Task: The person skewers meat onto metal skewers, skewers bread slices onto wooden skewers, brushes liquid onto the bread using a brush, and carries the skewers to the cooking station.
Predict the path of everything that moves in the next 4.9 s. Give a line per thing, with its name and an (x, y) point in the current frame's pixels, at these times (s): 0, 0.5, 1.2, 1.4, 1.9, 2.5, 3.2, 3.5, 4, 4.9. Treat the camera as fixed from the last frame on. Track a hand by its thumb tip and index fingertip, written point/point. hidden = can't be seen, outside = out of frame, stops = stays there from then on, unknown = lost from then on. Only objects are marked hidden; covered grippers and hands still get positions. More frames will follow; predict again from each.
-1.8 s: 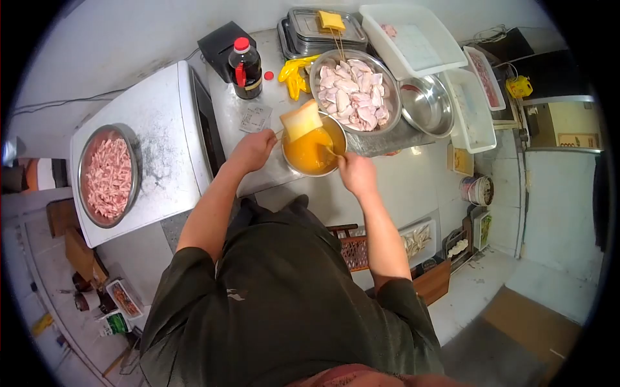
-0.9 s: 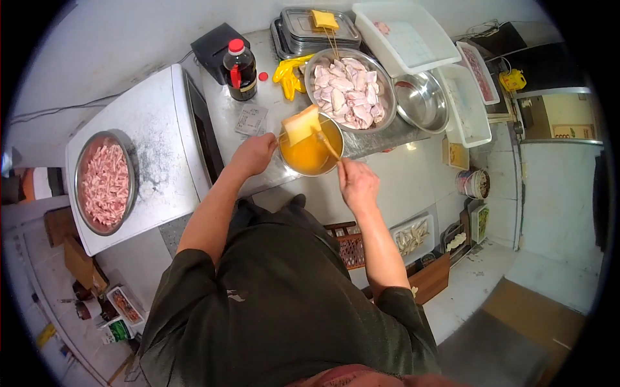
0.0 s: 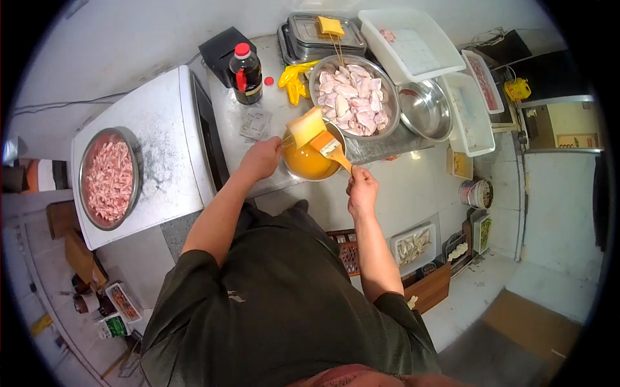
wooden-handled basting brush: (334, 152) (333, 152) (320, 160) (335, 154) (338, 149) (340, 140) (342, 157) (333, 143) (322, 161) (352, 149)
right hand: (353, 165)/(351, 170) (352, 169)/(348, 175) (329, 161)/(332, 166) (355, 165)/(351, 169) (359, 161)/(356, 168) (361, 156)/(359, 166) (361, 169)/(357, 174) (356, 161)/(353, 168) (338, 178)/(340, 175) (358, 167)/(362, 167)

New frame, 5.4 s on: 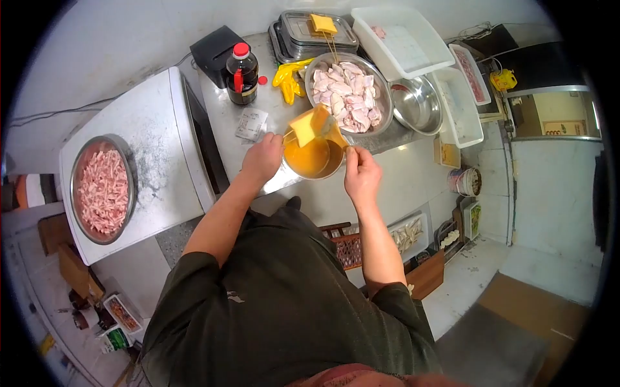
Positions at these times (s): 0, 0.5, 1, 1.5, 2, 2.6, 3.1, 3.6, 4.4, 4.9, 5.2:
bread slice on wooden skewers: (307, 127) (288, 109) (327, 28) (326, 18) (322, 18) (380, 47) (387, 37) (378, 34) (370, 15) stops
bread slice on wooden skewers: (324, 23) (324, 23) (324, 23) (328, 23) (336, 19) (403, 48) (409, 36) (401, 32) (395, 12) stops
wooden-handled basting brush: (331, 131) (320, 149) (320, 161) stops
left hand: (283, 147)/(279, 143) (268, 140)/(262, 134) (325, 57)/(323, 56) (335, 51)/(329, 53) (253, 190)/(250, 189) (226, 156)/(225, 156) (237, 128)/(232, 127) (242, 127)/(236, 127) (230, 144)/(230, 143) (234, 143)/(233, 145) (237, 141)/(234, 142)
right hand: (345, 155)/(347, 153) (330, 163)/(330, 163) (358, 116)/(357, 112) (338, 54)/(334, 57) (341, 46)/(338, 48) (401, 106)/(391, 105) (403, 97)/(393, 94) (400, 91)/(390, 88) (396, 75)/(385, 72) stops

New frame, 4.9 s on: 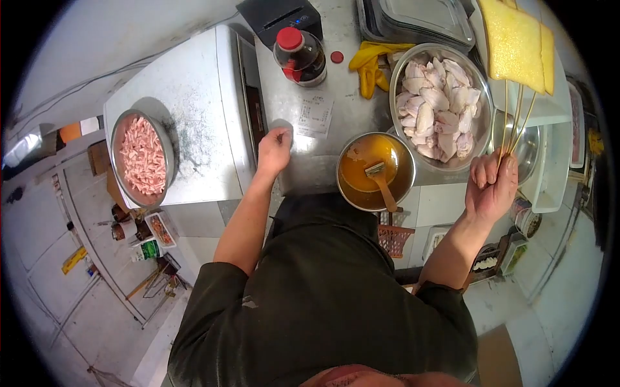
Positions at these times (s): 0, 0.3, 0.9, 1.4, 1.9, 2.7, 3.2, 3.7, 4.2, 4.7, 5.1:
bread slice on wooden skewers: (513, 45) (515, 47) (513, 46) (512, 46) (511, 46) (246, 24) (115, 256) (121, 304) (151, 344) (166, 363) (179, 371)
bread slice on wooden skewers: (547, 59) (549, 61) (545, 58) (545, 57) (545, 57) (227, 22) (103, 271) (114, 309) (145, 347) (161, 365) (175, 371)
left hand: (288, 134)/(287, 132) (290, 133)/(288, 131) (293, 132)/(290, 130) (293, 132)/(291, 130) (294, 126)/(291, 124) (212, 230)/(212, 227) (176, 299)/(177, 297) (235, 326)/(238, 326) (211, 322)/(214, 321) (205, 312)/(206, 310) (179, 305)/(179, 302)

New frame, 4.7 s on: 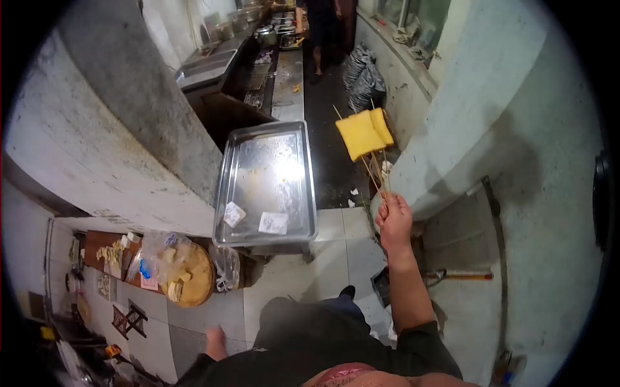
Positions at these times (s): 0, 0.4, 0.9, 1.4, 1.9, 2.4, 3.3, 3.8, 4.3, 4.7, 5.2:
bread slice on wooden skewers: (359, 134) (345, 73) (313, 40) (295, 29) (274, 37) (222, 52) (213, 62) hidden hidden hidden hidden
bread slice on wooden skewers: (382, 127) (359, 69) (319, 36) (301, 27) (280, 34) (228, 47) (213, 58) hidden hidden hidden hidden
left hand: (218, 318)/(218, 321) (287, 320)/(288, 325) (298, 305)/(302, 304) (331, 280)/(336, 283) (342, 252)/(349, 251) (346, 245)/(349, 246) (364, 287)/(369, 288) (318, 351)/(321, 348) outside outside outside
right hand: (392, 192)/(383, 194) (374, 112)/(369, 115) (334, 64)/(330, 67) (306, 46)/(304, 49) (289, 50)/(288, 53) (245, 46)/(245, 49) (254, 46)/(251, 48) (204, 226)/(200, 228) (172, 334)/(166, 329) (133, 386)/(129, 383) (144, 332)/(147, 333)

